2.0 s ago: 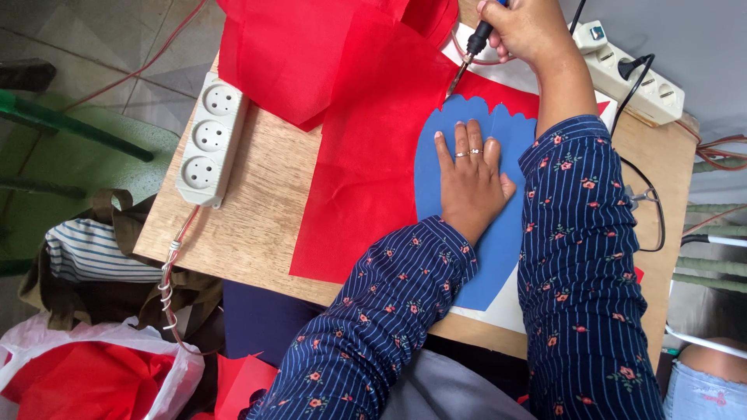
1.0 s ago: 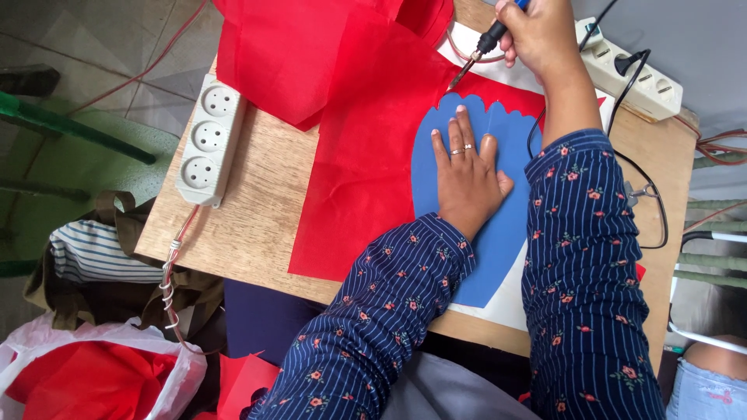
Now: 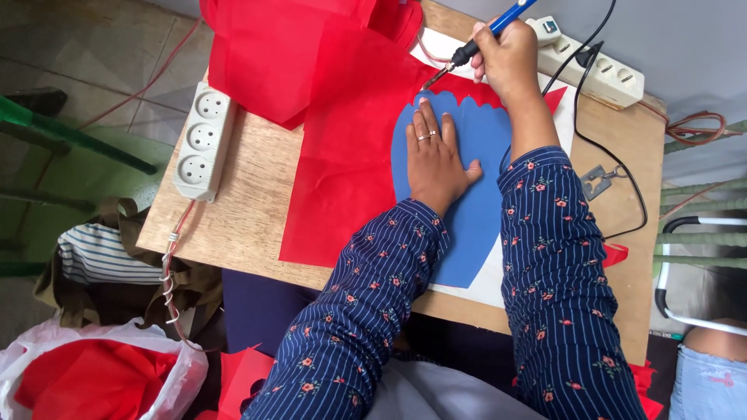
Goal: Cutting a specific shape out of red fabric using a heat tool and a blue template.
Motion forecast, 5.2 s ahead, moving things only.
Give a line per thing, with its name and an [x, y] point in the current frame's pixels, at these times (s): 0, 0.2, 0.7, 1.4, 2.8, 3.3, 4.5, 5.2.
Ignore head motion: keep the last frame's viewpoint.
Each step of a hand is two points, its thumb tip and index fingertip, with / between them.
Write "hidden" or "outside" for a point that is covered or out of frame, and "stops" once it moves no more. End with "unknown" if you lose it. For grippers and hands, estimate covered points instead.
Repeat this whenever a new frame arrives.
blue-handled soldering iron: [489, 31] [487, 33] [483, 31] [478, 27] [506, 43] [513, 53] [517, 45] [525, 49]
right hand: [478, 24]/[473, 39] [477, 25]/[471, 41] [474, 23]/[469, 38] [467, 16]/[471, 35] [498, 31]/[487, 48] [505, 39]/[498, 57] [509, 33]/[500, 53] [516, 37]/[509, 50]

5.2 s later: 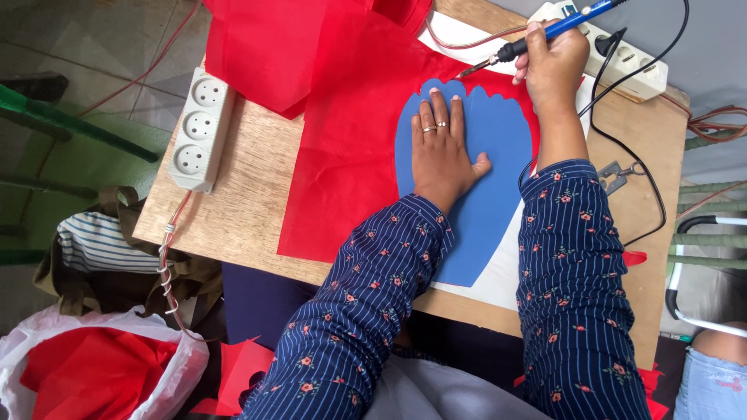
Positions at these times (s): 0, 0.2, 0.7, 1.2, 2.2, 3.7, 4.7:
blue-handled soldering iron: [540, 36] [541, 39] [550, 47] [555, 53] [543, 7] [459, 12] [457, 12]
left hand: [487, 153]/[454, 97] [488, 152]/[455, 96] [487, 152]/[454, 96] [488, 151]/[454, 96] [475, 149]/[454, 105] [477, 151]/[456, 112] [477, 151]/[457, 111]
right hand: [532, 22]/[524, 37] [535, 24]/[528, 42] [543, 32]/[533, 49] [548, 40]/[539, 55] outside/[503, 13] [439, 22]/[452, 49] [437, 22]/[446, 46]

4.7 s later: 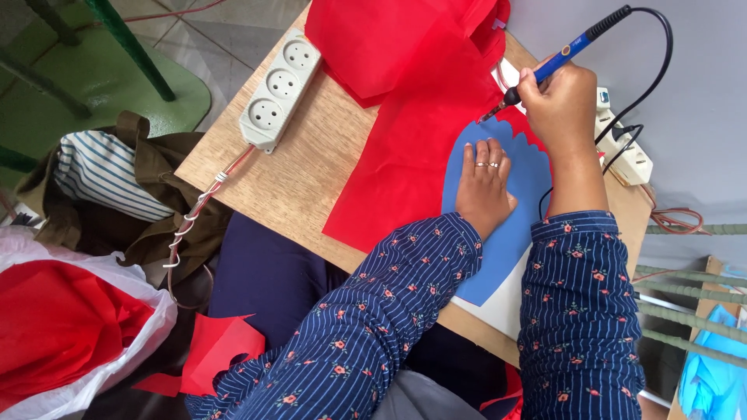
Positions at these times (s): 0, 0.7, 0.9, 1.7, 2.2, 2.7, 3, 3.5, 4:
blue-handled soldering iron: [547, 69] [527, 58] [520, 54] [485, 94] [474, 119] [480, 130] [482, 136] [484, 149] [489, 160]
left hand: [508, 188]/[500, 149] [510, 189]/[500, 149] [510, 188]/[499, 149] [503, 189]/[502, 154] [516, 180]/[509, 153] [511, 181]/[502, 157] [501, 187]/[493, 162] [433, 204]/[429, 181] [507, 187]/[498, 160]
right hand: [526, 71]/[526, 93] [509, 59]/[525, 84] [501, 56]/[514, 80] [467, 104]/[487, 112] [460, 118]/[475, 117] [467, 125]/[476, 125] [467, 128]/[475, 127] [466, 141]/[474, 139] [467, 150]/[474, 148]

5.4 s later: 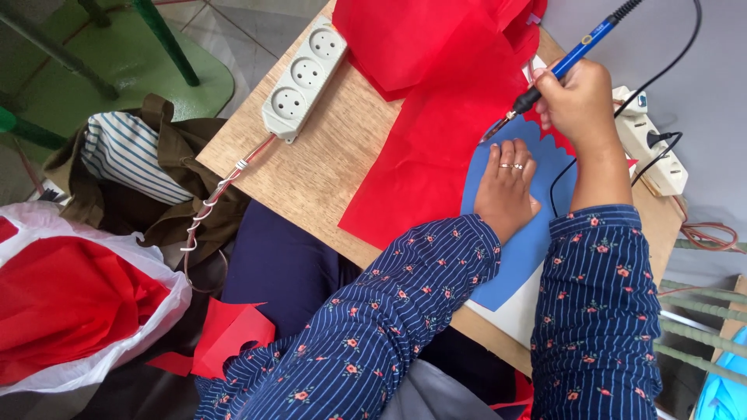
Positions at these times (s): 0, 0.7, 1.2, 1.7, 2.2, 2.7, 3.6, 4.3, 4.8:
blue-handled soldering iron: [557, 72] [532, 63] [541, 57] [545, 52] [543, 53] [552, 56] [549, 55] [562, 56] [570, 60]
right hand: [539, 68]/[539, 93] [510, 69]/[515, 90] [523, 60]/[526, 79] [526, 56]/[529, 74] [525, 57]/[526, 71] [533, 55]/[531, 73] [530, 56]/[529, 72] [543, 56]/[543, 73] [557, 57]/[551, 68]

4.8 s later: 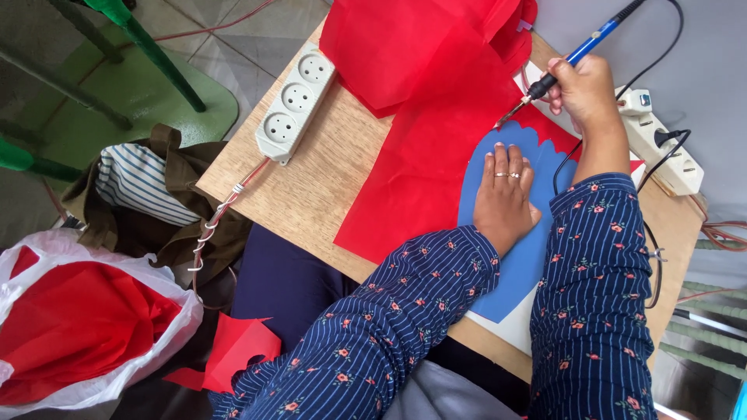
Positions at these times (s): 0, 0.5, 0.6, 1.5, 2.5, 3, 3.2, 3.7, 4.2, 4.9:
blue-handled soldering iron: [565, 64] [562, 65] [567, 64] [723, 82] [561, 368] [484, 284] [481, 278] [475, 280] [476, 278] [462, 275]
left hand: [531, 201]/[524, 158] [531, 201]/[523, 158] [531, 202]/[522, 159] [529, 201]/[521, 166] [470, 167]/[493, 166] [483, 175]/[502, 177] [486, 181]/[507, 184] [489, 185]/[513, 190] [492, 186]/[513, 188] [484, 177]/[493, 194]
right hand: [551, 62]/[545, 74] [548, 62]/[544, 76] [553, 61]/[547, 76] [723, 66]/[690, 75] [557, 356]/[556, 331] [472, 266]/[483, 252] [473, 258]/[483, 246] [466, 259]/[479, 248] [465, 257]/[479, 245] [451, 256]/[466, 244]

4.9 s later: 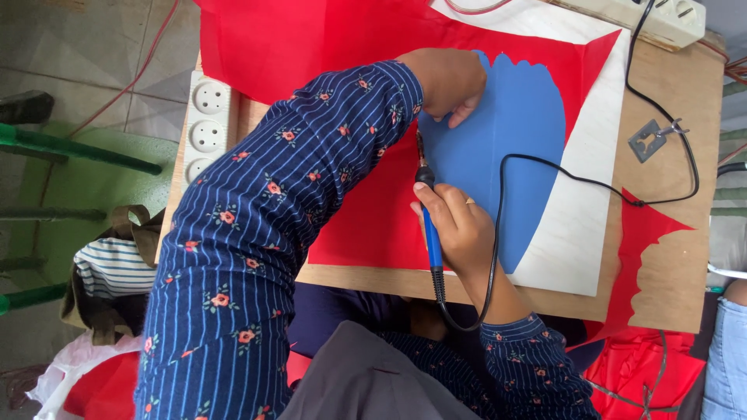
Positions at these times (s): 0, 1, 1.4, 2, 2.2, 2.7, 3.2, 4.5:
blue-handled soldering iron: [430, 217] [425, 224] [426, 230] [428, 235] [428, 237] [430, 241] [430, 241] [449, 250]
left hand: [429, 110]/[446, 123] [435, 137]/[440, 129] [434, 132]/[442, 139] [430, 145]/[437, 140] [430, 146]/[437, 140] [426, 139]/[434, 143] [426, 129]/[430, 146] [424, 140]/[428, 150]
right hand: [413, 204]/[419, 185] [409, 211]/[415, 193] [410, 215]/[416, 199] [411, 222]/[416, 205] [411, 225]/[417, 207] [413, 227]/[418, 212] [413, 227]/[418, 211] [429, 236]/[434, 221]

